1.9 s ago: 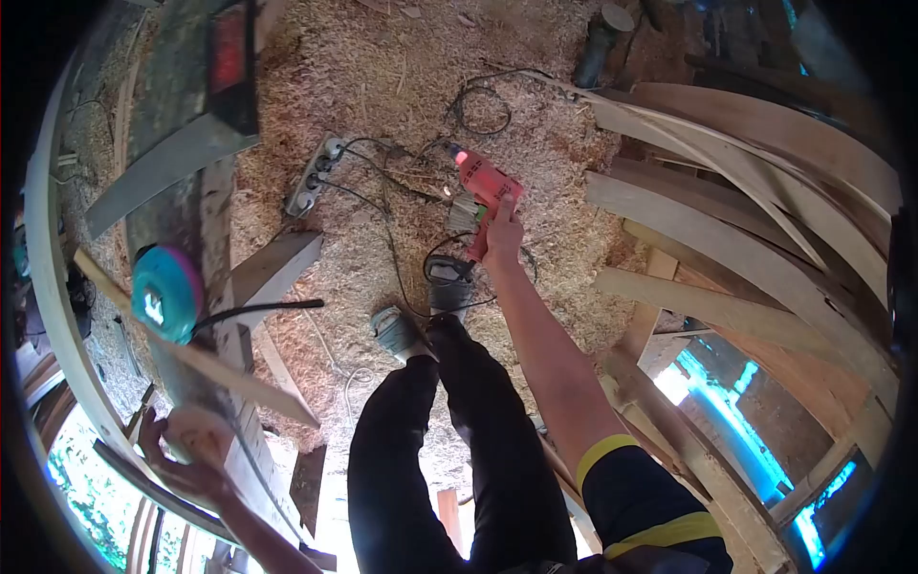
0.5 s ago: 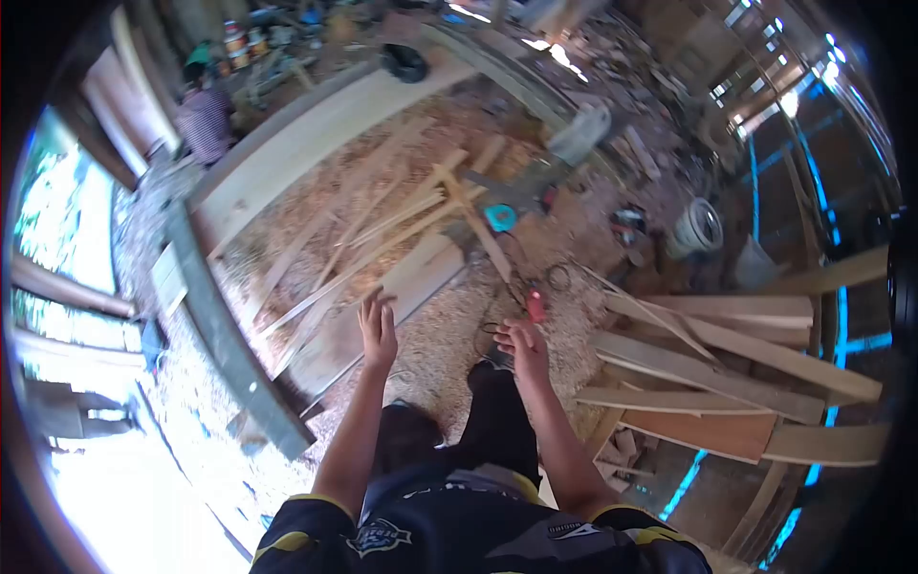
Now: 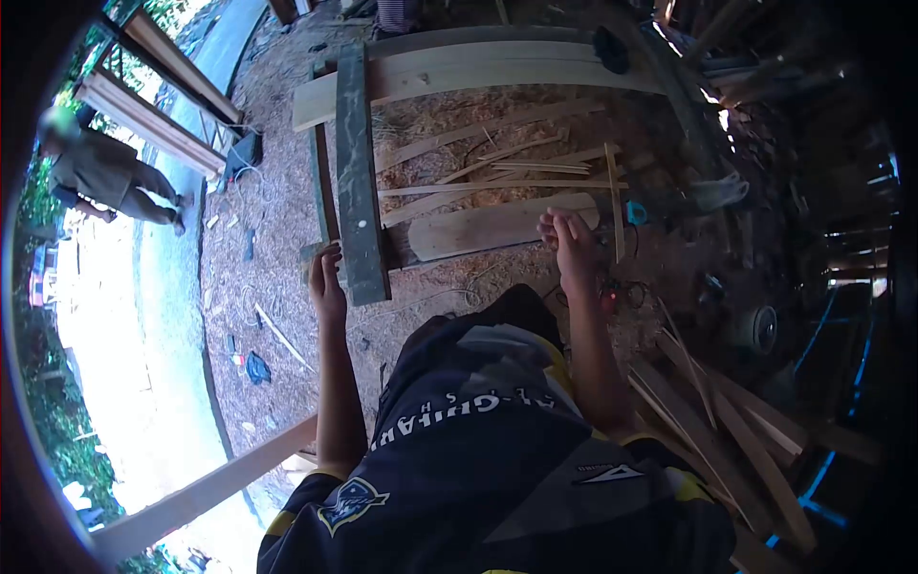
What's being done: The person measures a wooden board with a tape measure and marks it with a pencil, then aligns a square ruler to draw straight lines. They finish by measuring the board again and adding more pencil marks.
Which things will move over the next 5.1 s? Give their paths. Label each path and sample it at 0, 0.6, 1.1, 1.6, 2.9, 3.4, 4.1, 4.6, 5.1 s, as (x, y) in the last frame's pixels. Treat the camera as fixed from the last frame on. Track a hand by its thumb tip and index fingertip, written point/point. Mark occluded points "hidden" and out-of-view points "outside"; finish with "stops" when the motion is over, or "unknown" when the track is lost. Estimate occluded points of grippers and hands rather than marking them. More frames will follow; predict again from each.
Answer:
teal and pink tape measure: (634, 212) (634, 212) (634, 212) (641, 205) (608, 194) (605, 197) (609, 186) (604, 210) (584, 208)
short pale wooden board: (495, 227) (495, 227) (495, 227) (508, 237) (511, 221) stops
left hand: (324, 255)/(336, 246) (457, 225)/(449, 218) (578, 227)/(562, 183) (575, 224)/(560, 185) (568, 209)/(557, 183) (531, 220)/(540, 190) (538, 216)/(538, 192) (588, 221)/(585, 191) (593, 221)/(583, 194)
right hand: (559, 215)/(549, 212) (641, 187)/(632, 186) (640, 220)/(647, 218) (630, 206)/(647, 197) (603, 202)/(605, 180) (599, 204)/(605, 184) (600, 189)/(609, 177) (610, 206)/(611, 200) (599, 197)/(592, 196)

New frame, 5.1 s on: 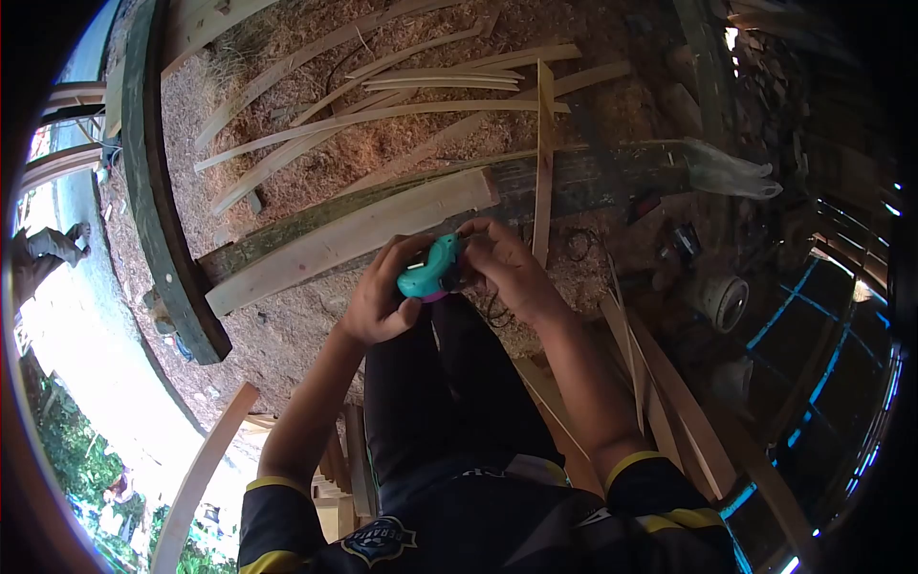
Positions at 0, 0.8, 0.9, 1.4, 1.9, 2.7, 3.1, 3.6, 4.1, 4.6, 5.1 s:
teal and pink tape measure: (430, 270) (394, 230) (392, 227) (398, 228) (409, 229) (407, 217) stops
left hand: (440, 315)/(429, 238) (411, 246)/(399, 205) (412, 238)/(405, 200) (419, 234)/(416, 199) (431, 230)/(422, 199) (417, 227)/(408, 190) stops
right hand: (464, 252)/(457, 233) (474, 187)/(481, 187) (484, 177)/(490, 179) (488, 180)/(505, 181) (493, 180)/(521, 168) (491, 175)/(518, 162) (488, 177)/(506, 162) (486, 179)/(490, 176) (481, 177)/(497, 164) (488, 178)/(482, 171) (488, 178)/(476, 187)

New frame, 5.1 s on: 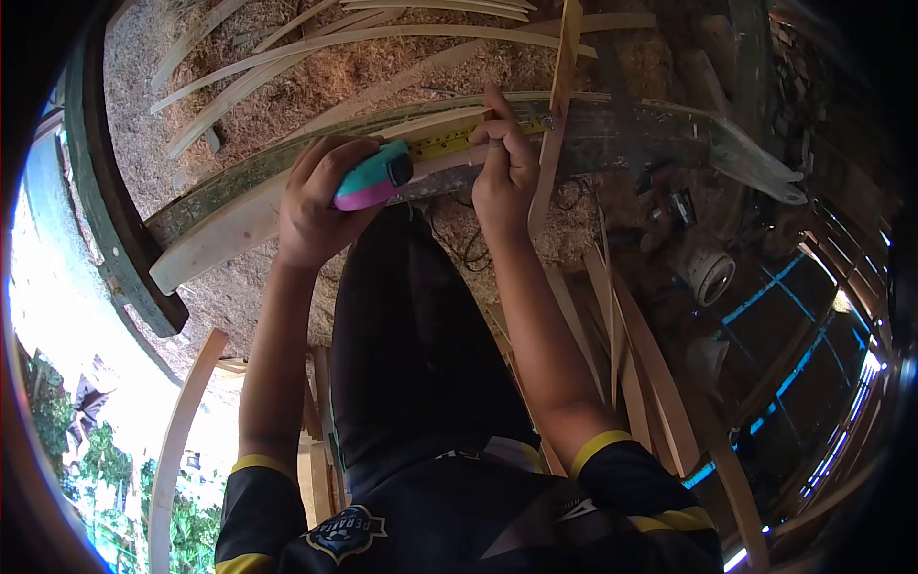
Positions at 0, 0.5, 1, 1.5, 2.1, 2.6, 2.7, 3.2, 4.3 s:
left hand: (388, 184)/(372, 143) (386, 179)/(371, 141) (384, 180)/(374, 139) (386, 178)/(374, 138) (382, 179)/(371, 137) (387, 176)/(368, 135) (382, 177)/(370, 134) (382, 177)/(372, 131) (393, 162)/(382, 136)
right hand: (491, 127)/(474, 137) (470, 138)/(471, 137) (473, 134)/(476, 126) (467, 126)/(476, 119) (466, 124)/(477, 123) (466, 120)/(470, 98) (465, 118)/(470, 97) (464, 119)/(470, 102) (465, 123)/(476, 117)

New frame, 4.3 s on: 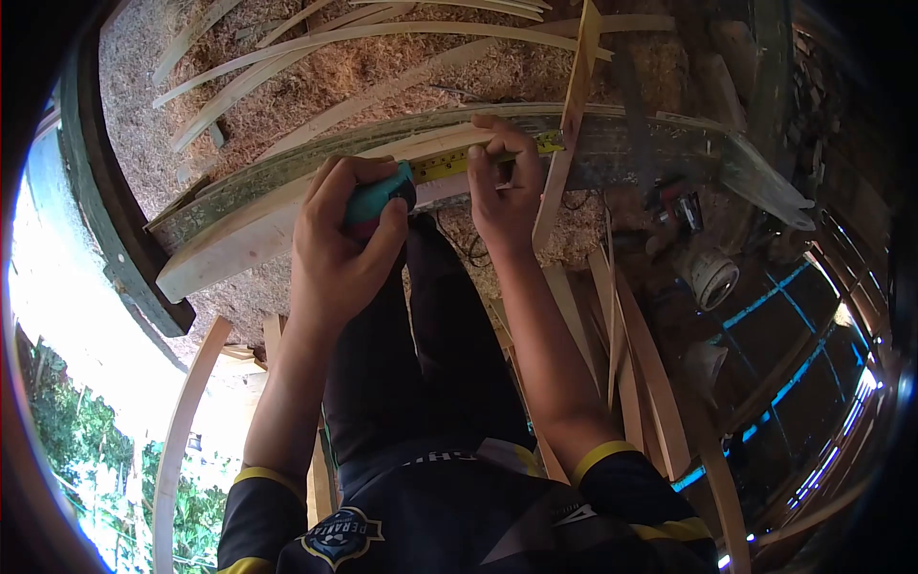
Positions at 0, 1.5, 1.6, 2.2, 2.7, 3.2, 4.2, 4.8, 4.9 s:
teal and pink tape measure: (379, 199) (374, 202) (375, 204) (376, 200) (367, 205) (196, 341) (159, 362) (281, 246) (298, 231)
black pencil: hidden hidden hidden hidden hidden hidden (152, 227) (431, 160) (532, 157)
left hand: (397, 202)/(386, 173) (379, 214)/(369, 169) (380, 214)/(369, 169) (382, 217)/(369, 176) (366, 220)/(355, 180) (213, 341)/(179, 345) (170, 362)/(148, 361) (292, 258)/(259, 225) (309, 242)/(279, 205)
right hand: (472, 149)/(485, 144) (471, 151)/(487, 153) (470, 152)/(487, 153) (471, 153)/(485, 156) (529, 196)/(592, 155) (256, 234)/(242, 222) (152, 212)/(142, 212) (533, 163)/(555, 122) (503, 171)/(525, 125)

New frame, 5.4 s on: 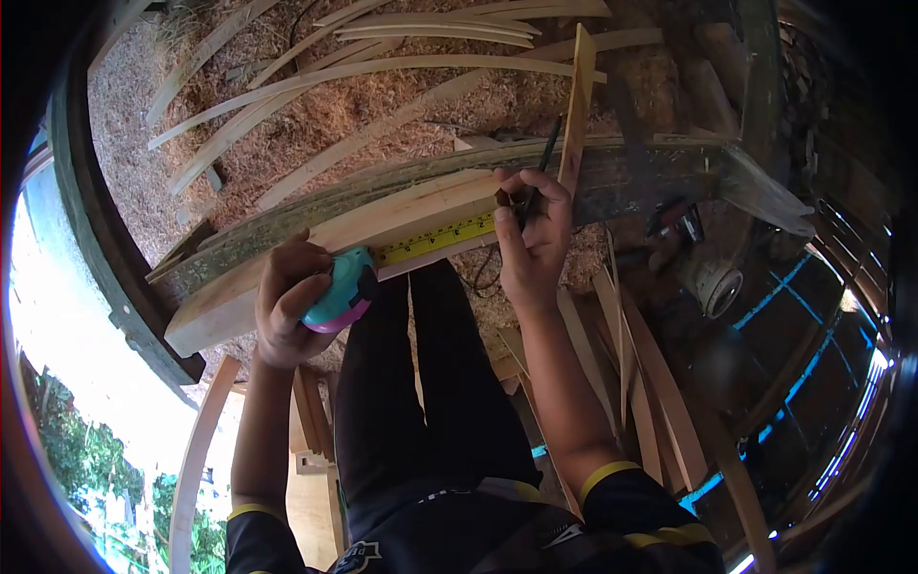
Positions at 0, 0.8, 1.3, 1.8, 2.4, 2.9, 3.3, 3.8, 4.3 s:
teal and pink tape measure: (341, 291) (328, 291) (339, 291) (382, 277) stops
black pencil: (542, 165) (534, 161) (545, 168) (580, 202) (572, 204) (568, 203) (569, 202) (579, 203) (609, 210)
left hand: (358, 306)/(327, 274) (355, 300)/(317, 263) (363, 303)/(330, 264) (411, 302)/(385, 252) (417, 294)/(392, 245) (400, 291)/(378, 247) stops
right hand: (500, 210)/(523, 171) (499, 213)/(510, 170) (506, 209)/(521, 172) (512, 192)/(576, 166) (532, 192)/(567, 168) (526, 191)/(561, 169) (524, 190)/(561, 168) (542, 192)/(576, 166) (605, 204)/(614, 162)

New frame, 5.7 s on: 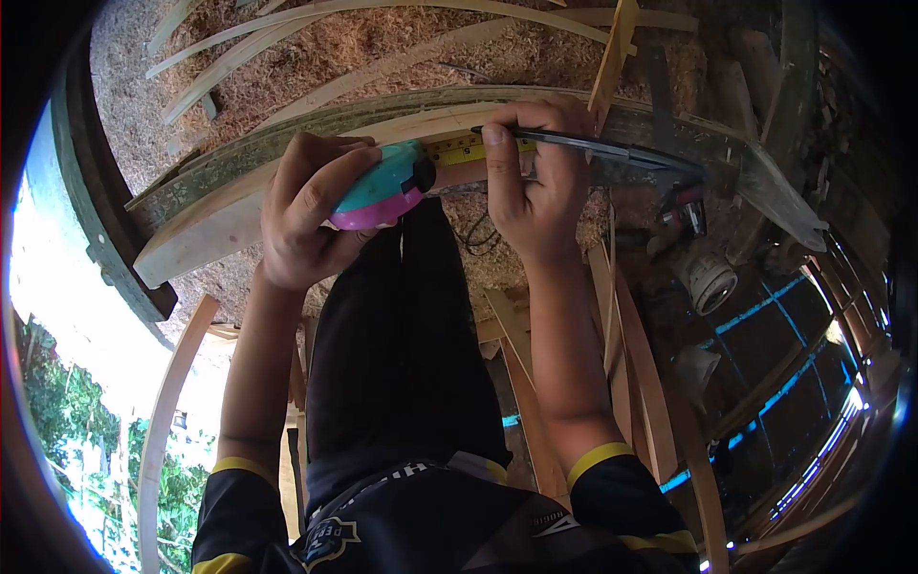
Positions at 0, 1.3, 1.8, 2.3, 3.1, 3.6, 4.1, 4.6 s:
black pencil: (585, 145) (568, 129) (568, 128) (569, 129) (574, 129) stops

